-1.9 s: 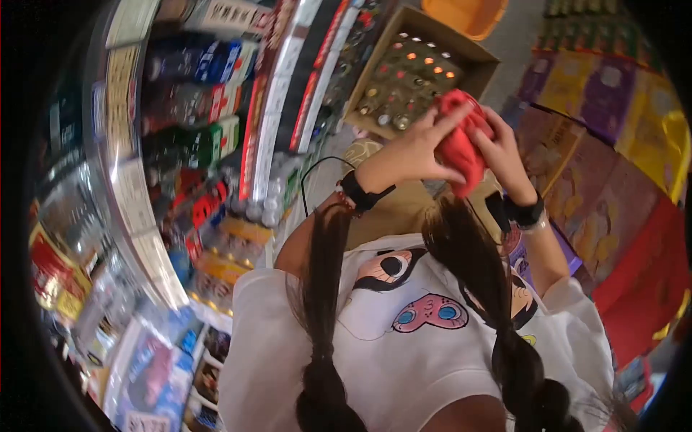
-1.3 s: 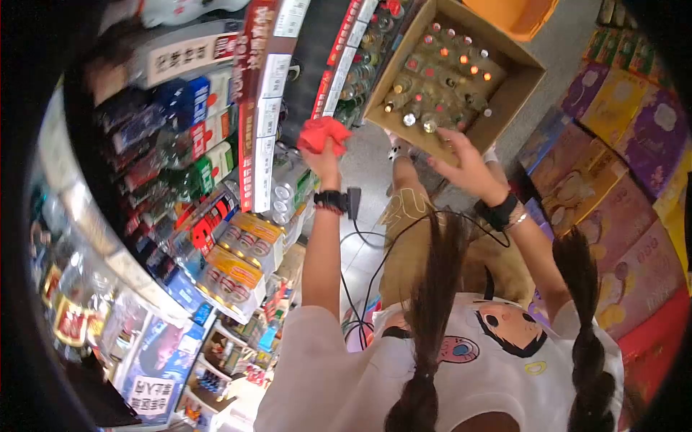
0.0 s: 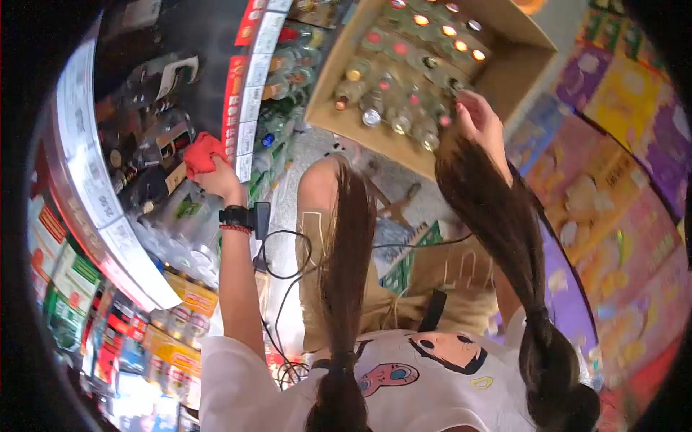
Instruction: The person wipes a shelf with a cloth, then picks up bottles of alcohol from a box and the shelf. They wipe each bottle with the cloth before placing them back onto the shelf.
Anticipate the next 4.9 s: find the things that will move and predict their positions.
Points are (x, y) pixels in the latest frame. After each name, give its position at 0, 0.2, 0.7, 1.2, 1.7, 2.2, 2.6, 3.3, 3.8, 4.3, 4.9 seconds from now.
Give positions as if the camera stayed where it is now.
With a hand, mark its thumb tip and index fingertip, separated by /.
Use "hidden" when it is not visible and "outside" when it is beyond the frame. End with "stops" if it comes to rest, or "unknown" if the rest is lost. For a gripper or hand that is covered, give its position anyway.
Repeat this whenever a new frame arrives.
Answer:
red cloth: (203, 153) (202, 152) (205, 160) (207, 195) (207, 174) (209, 173) (208, 174) (210, 179) (212, 179) (215, 175) (208, 180)
tan-label bottle with dark red cap: (162, 184) (162, 184) (162, 184) (162, 184) (162, 184) (162, 184) (163, 165) (177, 217) (185, 228) (200, 247) (274, 280)
left hand: (213, 152)/(201, 160) (211, 152)/(194, 159) (212, 156)/(211, 152) (229, 197)/(210, 187) (177, 263)/(160, 259) (125, 206)/(113, 193) (110, 191)/(111, 180) (170, 233)/(166, 237) (187, 243)/(187, 251) (216, 269)/(220, 277) (284, 341)/(284, 348)
right hand: (460, 105)/(464, 93) (438, 116)/(437, 104) (407, 138)/(401, 127) (279, 227)/(261, 220) (211, 177)/(194, 163) (222, 172)/(211, 161) (216, 168)/(210, 162) (214, 171)/(210, 166) (215, 172)/(209, 166) (216, 164)/(211, 159) (216, 175)/(206, 172)

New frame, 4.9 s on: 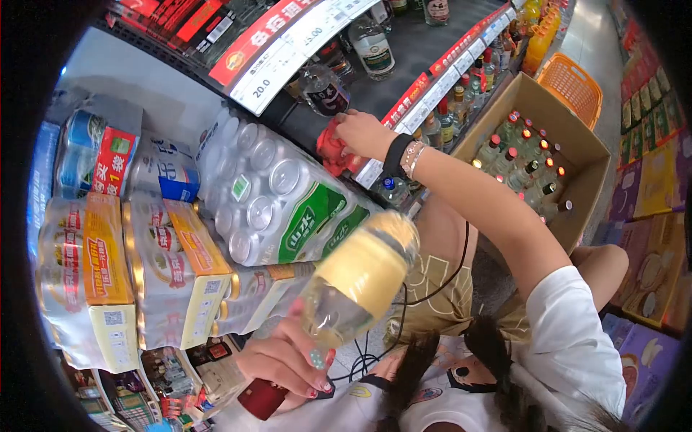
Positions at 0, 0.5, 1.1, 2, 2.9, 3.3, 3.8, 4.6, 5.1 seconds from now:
red cloth: (336, 148) (299, 138) (311, 144) (330, 155) (335, 153) (349, 137) (352, 131) (361, 126) (359, 124)
tan-label bottle with dark red cap: (348, 289) (334, 309) (325, 306) (349, 342) (323, 322) (330, 327) (318, 298) (323, 139) (324, 135)
left hand: (325, 373)/(310, 393) (294, 348)/(305, 370) (316, 332)/(301, 345) (345, 377)/(330, 396) (318, 374)/(299, 398) (322, 376)/(301, 394) (298, 359)/(271, 388) (301, 142)/(283, 144) (325, 124)/(320, 121)
right hand: (347, 150)/(343, 138) (304, 132)/(306, 133) (279, 117)/(279, 115) (332, 144)/(331, 139) (338, 140)/(320, 146) (352, 134)/(346, 131) (357, 121)/(356, 121) (364, 119)/(359, 119) (367, 124)/(361, 125)

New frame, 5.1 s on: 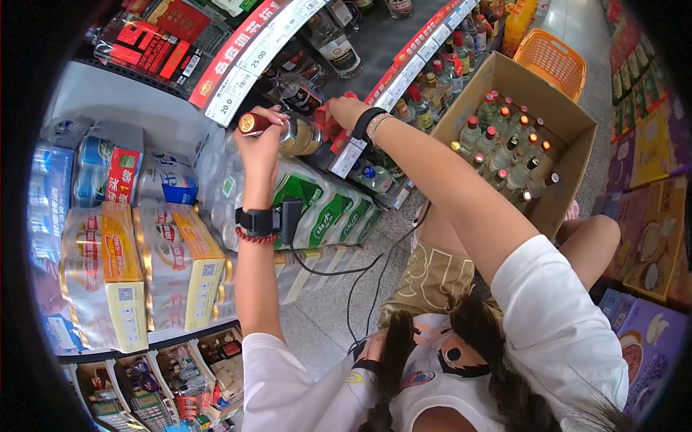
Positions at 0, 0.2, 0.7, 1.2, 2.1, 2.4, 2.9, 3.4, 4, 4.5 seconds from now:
red cloth: (329, 121) (329, 121) (327, 124) (328, 123) (327, 123) (326, 123) (322, 121) (319, 128) (306, 156) (311, 146)
tan-label bottle with dark red cap: (291, 134) (290, 133) (283, 128) (276, 125) (269, 117) stops
left hand: (285, 125)/(278, 123) (283, 123)/(276, 121) (264, 105)/(252, 95) (231, 95)/(231, 86) (239, 93)/(234, 85) (249, 149)/(235, 124) (349, 143)/(325, 132) (348, 158)/(331, 145) (355, 163)/(345, 151) (348, 162)/(339, 153)
right hand: (335, 119)/(331, 121) (336, 119)/(332, 122) (337, 121)/(330, 120) (337, 119)/(329, 119) (339, 119)/(329, 120) (339, 120)/(326, 120) (323, 131)/(332, 122) (334, 131)/(326, 123) (320, 159)/(310, 155) (310, 136)/(305, 132)

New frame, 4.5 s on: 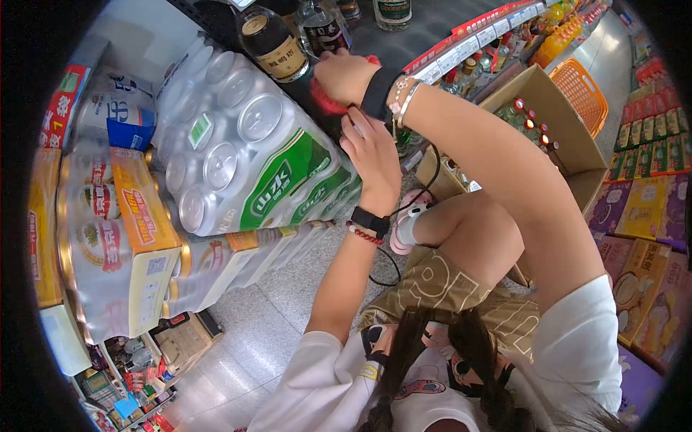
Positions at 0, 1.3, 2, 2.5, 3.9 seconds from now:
red cloth: (327, 97) (360, 68) (390, 43) (378, 47) (362, 59)
clear bottle with dark purple label and clear cap: (323, 29) (323, 29) (308, 11) (302, 11) (397, 189)
left hand: (372, 131)/(364, 117) (372, 127)/(359, 102) outside outside (423, 230)/(397, 249)
right hand: (329, 84)/(323, 77) (374, 68)/(355, 61) (383, 60)/(370, 52) (388, 60)/(371, 54) (375, 59)/(351, 53)

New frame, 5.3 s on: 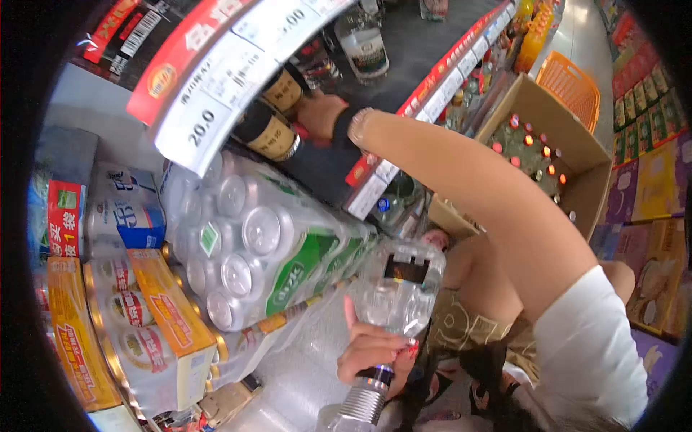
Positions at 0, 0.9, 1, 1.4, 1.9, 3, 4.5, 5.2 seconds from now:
red cloth: (306, 127) (347, 114) (347, 112) (352, 107) (350, 102) (349, 107) (404, 59) (447, 45)
clear bottle with dark purple label and clear cap: (396, 297) (379, 254) (373, 227) (331, 146) (314, 97) (304, 94) stops
clear bottle with white-green label and gold cap: (363, 48) (363, 48) (363, 48) (363, 48) (363, 48) (363, 48) (363, 48) (362, 31)
left hand: (414, 346)/(389, 355) (394, 264)/(384, 279) (390, 231)/(378, 244) (336, 112)/(331, 123) (314, 71)/(304, 82) (355, 128)/(318, 127) (405, 143)/(384, 127) (386, 31)/(337, 31)
right hand: (310, 126)/(308, 122) (357, 112)/(340, 110) (354, 111)/(340, 108) (356, 104)/(342, 100) (359, 105)/(356, 101) (356, 103)/(352, 100) (411, 60)/(385, 47) (451, 43)/(438, 24)

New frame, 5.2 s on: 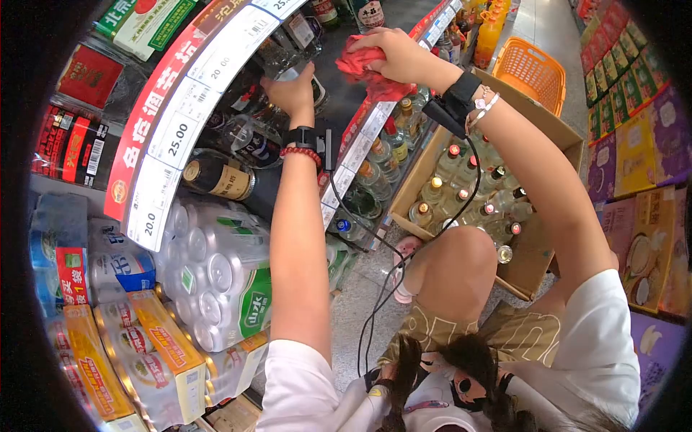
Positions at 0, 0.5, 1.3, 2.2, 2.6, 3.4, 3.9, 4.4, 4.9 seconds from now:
red cloth: (365, 67) (343, 62) (322, 106) (342, 67) (344, 67) (344, 69) (344, 69) (332, 117) (345, 87)
clear bottle with white-green label and gold cap: (292, 67) (296, 128) (317, 243) (294, 108) (292, 85) stops
left hand: (312, 63)/(269, 73) (326, 119)/(273, 117) (355, 272)/(268, 257) (329, 104)/(281, 96) (319, 76)/(277, 74) (371, 146)/(338, 126) (359, 150)/(344, 133) stops
right hand: (370, 64)/(352, 48) (345, 61)/(327, 48) (316, 104)/(311, 101) (344, 55)/(342, 52) (345, 57)/(344, 54) (346, 63)/(344, 59) (347, 72)/(343, 62) (343, 125)/(326, 106) (359, 88)/(338, 75)

